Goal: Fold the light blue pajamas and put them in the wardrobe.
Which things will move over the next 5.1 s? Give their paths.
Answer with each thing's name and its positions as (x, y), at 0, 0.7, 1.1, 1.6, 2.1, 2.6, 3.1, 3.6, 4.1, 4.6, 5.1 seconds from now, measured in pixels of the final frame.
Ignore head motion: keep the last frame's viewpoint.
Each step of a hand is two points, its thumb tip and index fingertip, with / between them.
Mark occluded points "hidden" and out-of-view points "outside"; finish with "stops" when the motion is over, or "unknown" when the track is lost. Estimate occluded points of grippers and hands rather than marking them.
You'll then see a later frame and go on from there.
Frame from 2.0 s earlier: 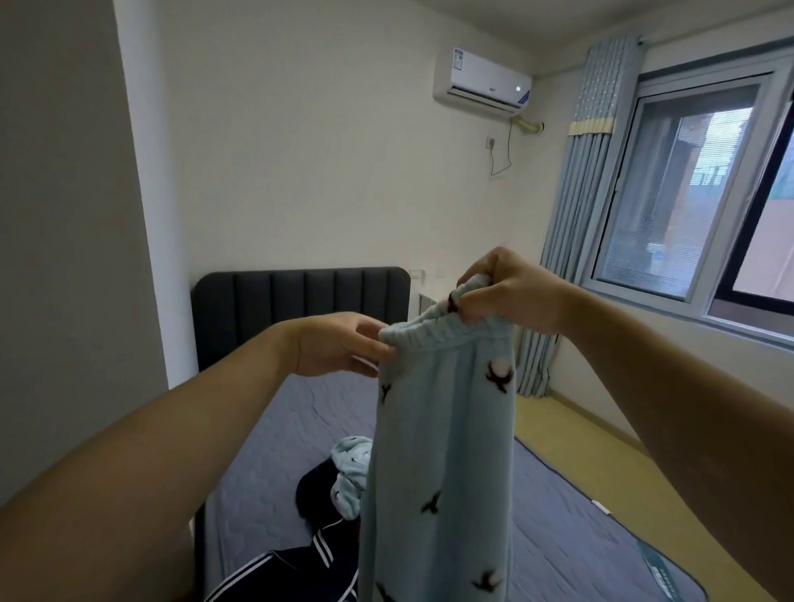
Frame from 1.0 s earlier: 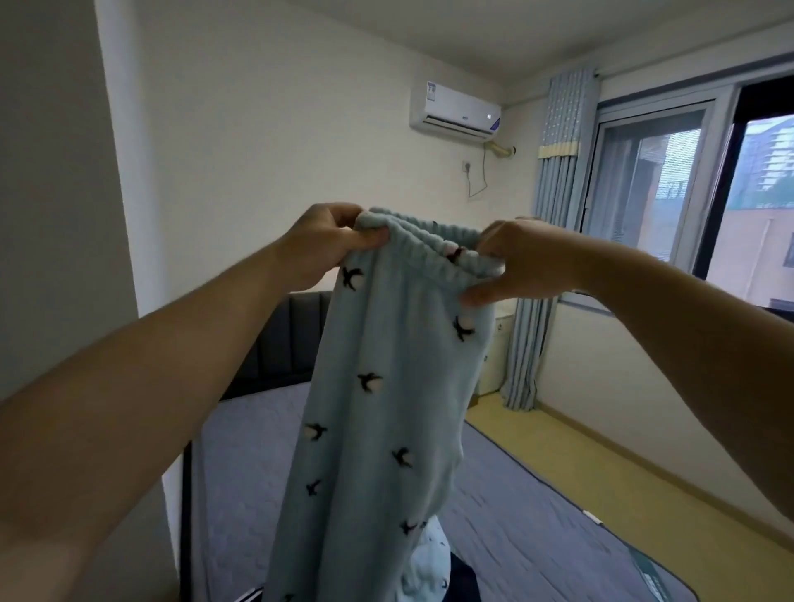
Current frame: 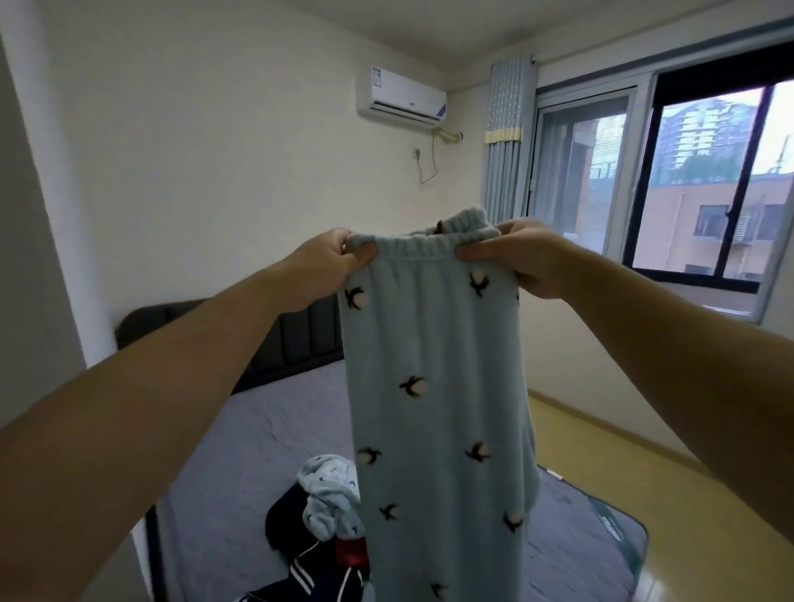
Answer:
light blue pajama pants: (440, 416) (502, 427) (564, 400) (607, 317) (530, 436) (488, 594) outside outside outside outside outside
left hand: (378, 242)/(372, 253) (478, 276)/(481, 279) (550, 297)/(542, 298) (576, 259)/(574, 254) (501, 440)/(508, 423) outside outside outside (482, 565)/(488, 567) (499, 575)/(498, 577) outside
right hand: (458, 255)/(464, 252) (556, 305)/(543, 288) (599, 314)/(600, 305) (639, 273)/(637, 256) (561, 455)/(555, 437) outside outside outside outside outside outside

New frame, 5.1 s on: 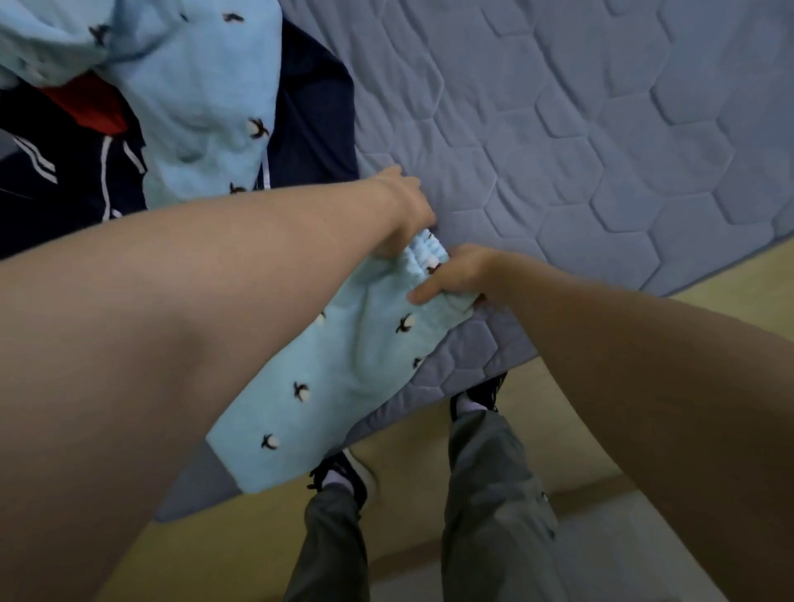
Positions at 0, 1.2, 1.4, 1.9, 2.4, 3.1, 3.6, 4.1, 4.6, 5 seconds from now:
light blue pajama pants: (341, 366) (241, 358) (207, 379) (226, 389) (246, 379) outside outside outside outside hidden
left hand: (392, 247)/(417, 229) (284, 365)/(287, 339) (206, 390)/(249, 368) (189, 401)/(208, 379) (233, 384)/(248, 382) outside outside outside outside unknown
right hand: (408, 301)/(421, 283) (218, 412)/(237, 342) (192, 454)/(192, 370) (239, 437)/(219, 393) (234, 433)/(246, 453) outside outside outside outside unknown

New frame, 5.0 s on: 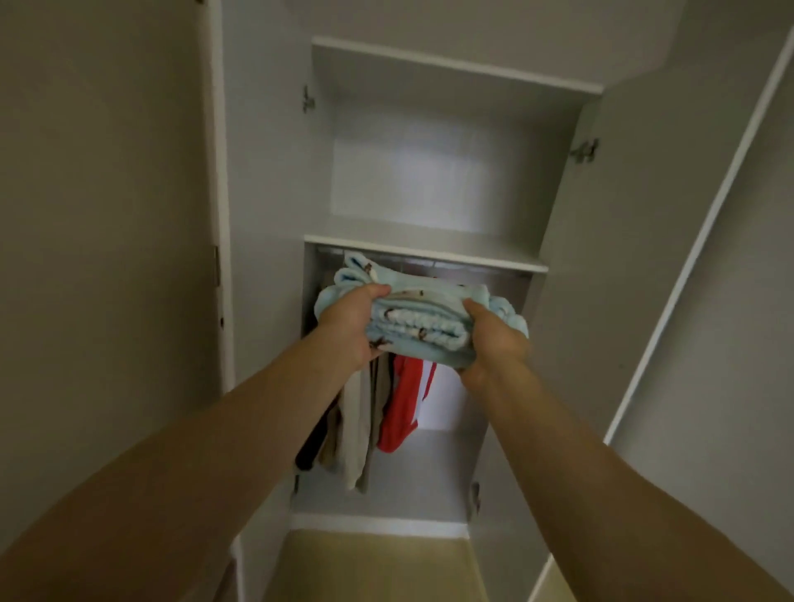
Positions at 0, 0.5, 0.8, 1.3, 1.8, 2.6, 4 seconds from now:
light blue pajama pants: (419, 313) (439, 223) (435, 201) (425, 218) (425, 215) (426, 211) hidden
left hand: (399, 287)/(399, 300) (426, 206)/(423, 216) (424, 190)/(418, 200) (415, 236)/(418, 213) (421, 234)/(417, 214) (421, 229)/(417, 213) outside
right hand: (458, 296)/(488, 317) (461, 210)/(481, 227) (454, 191)/(470, 206) (427, 224)/(430, 221) (430, 228)/(429, 221) (426, 228)/(431, 215) outside

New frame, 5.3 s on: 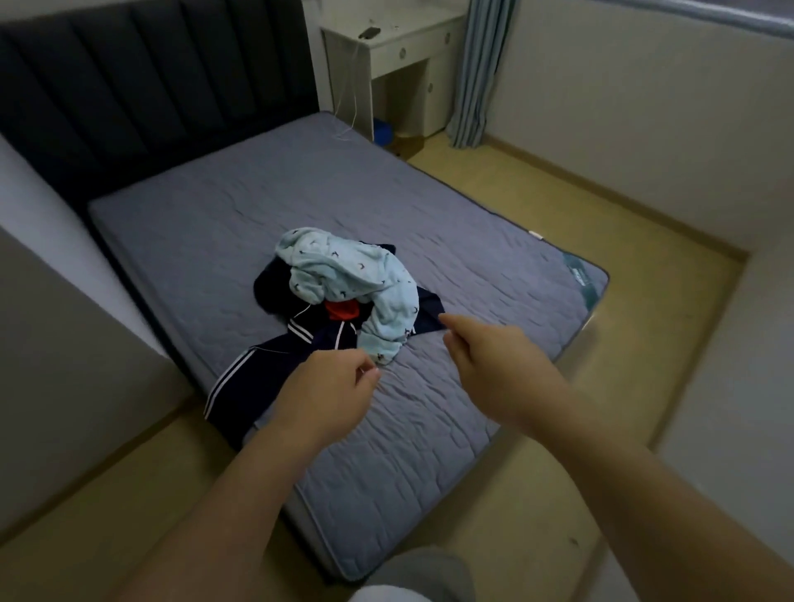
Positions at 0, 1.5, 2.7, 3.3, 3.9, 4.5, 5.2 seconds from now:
light blue pajama top: (354, 276) (374, 226) (469, 187) (492, 177) (496, 170) (487, 149) (481, 206)
left hand: (375, 369)/(372, 375) (394, 232)/(399, 228) (481, 112)/(477, 95) (520, 55)/(524, 34) (453, 186)/(458, 175) (414, 40)/(416, 31) (407, 134)/(401, 144)
right hand: (445, 333)/(438, 308) (426, 251)/(422, 237) (531, 40)/outside (570, 66)/(542, 59) (570, 0)/outside (602, 52)/(598, 24) (573, 76)/(566, 76)

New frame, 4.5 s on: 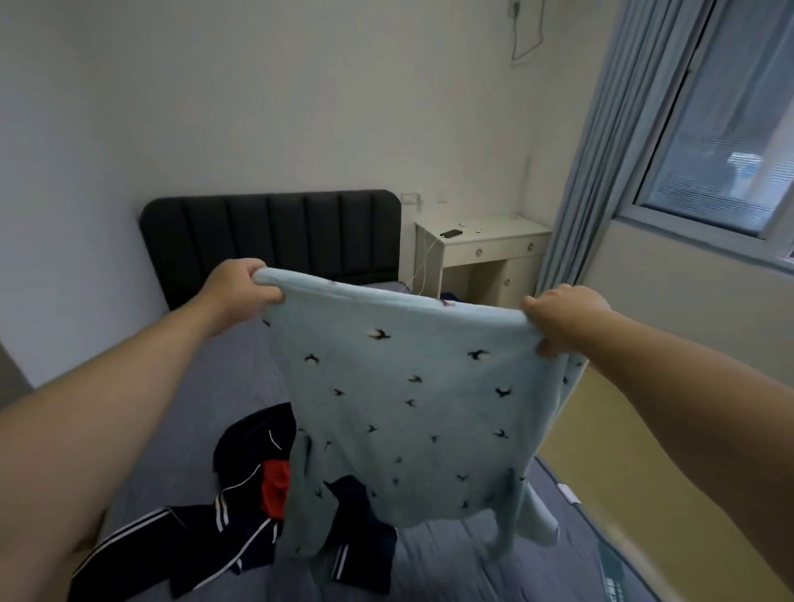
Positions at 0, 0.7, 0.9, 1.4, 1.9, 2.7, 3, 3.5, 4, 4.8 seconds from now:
light blue pajama top: (409, 403) (396, 466) (407, 499) (432, 441) (424, 323) (452, 515) (461, 539) (468, 559) (473, 560) (449, 517)
left hand: (278, 300)/(272, 295) (272, 377)/(270, 383) unknown
right hand: (536, 347)/(534, 316) (513, 359)/(512, 353) (553, 418)/(531, 410) (514, 312)/(511, 306) (554, 276)/(548, 268) (557, 591)/(533, 585) outside outside outside (520, 565)/(514, 563)

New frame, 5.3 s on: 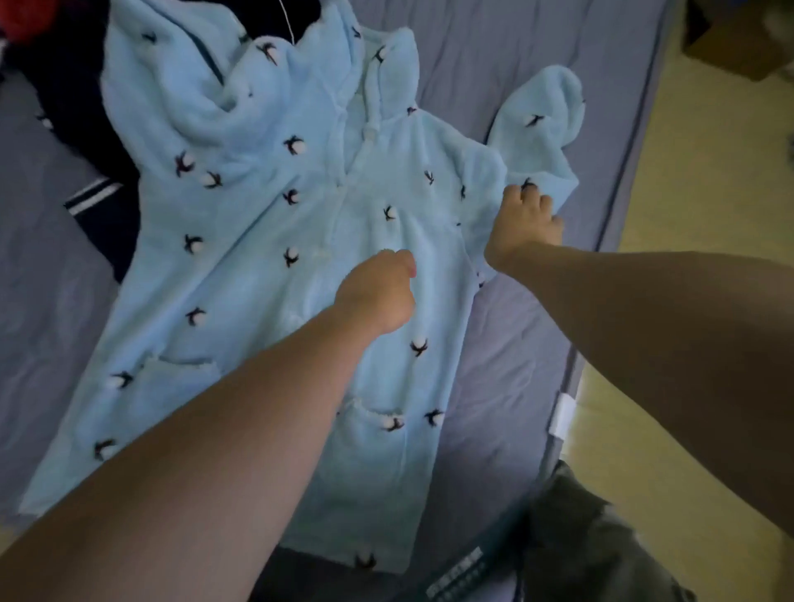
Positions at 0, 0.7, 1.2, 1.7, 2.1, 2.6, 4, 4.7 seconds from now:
light blue pajama top: (310, 261) (332, 242) (325, 276) (306, 292) (308, 310) (310, 312) (301, 299) (305, 268)
left hand: (390, 289)/(408, 272) (494, 267)/(481, 239) (434, 340)/(442, 351) (443, 359)/(431, 354) (364, 384)/(370, 385) (353, 418)/(351, 403) (222, 407)/(214, 426) (459, 281)/(450, 294)
right hand: (499, 246)/(511, 200) (508, 212)/(507, 229) (431, 238)/(419, 241) (415, 289)/(417, 336) (423, 355)/(427, 351) (442, 384)/(443, 380) (408, 268)/(415, 256) (431, 172)/(419, 151)

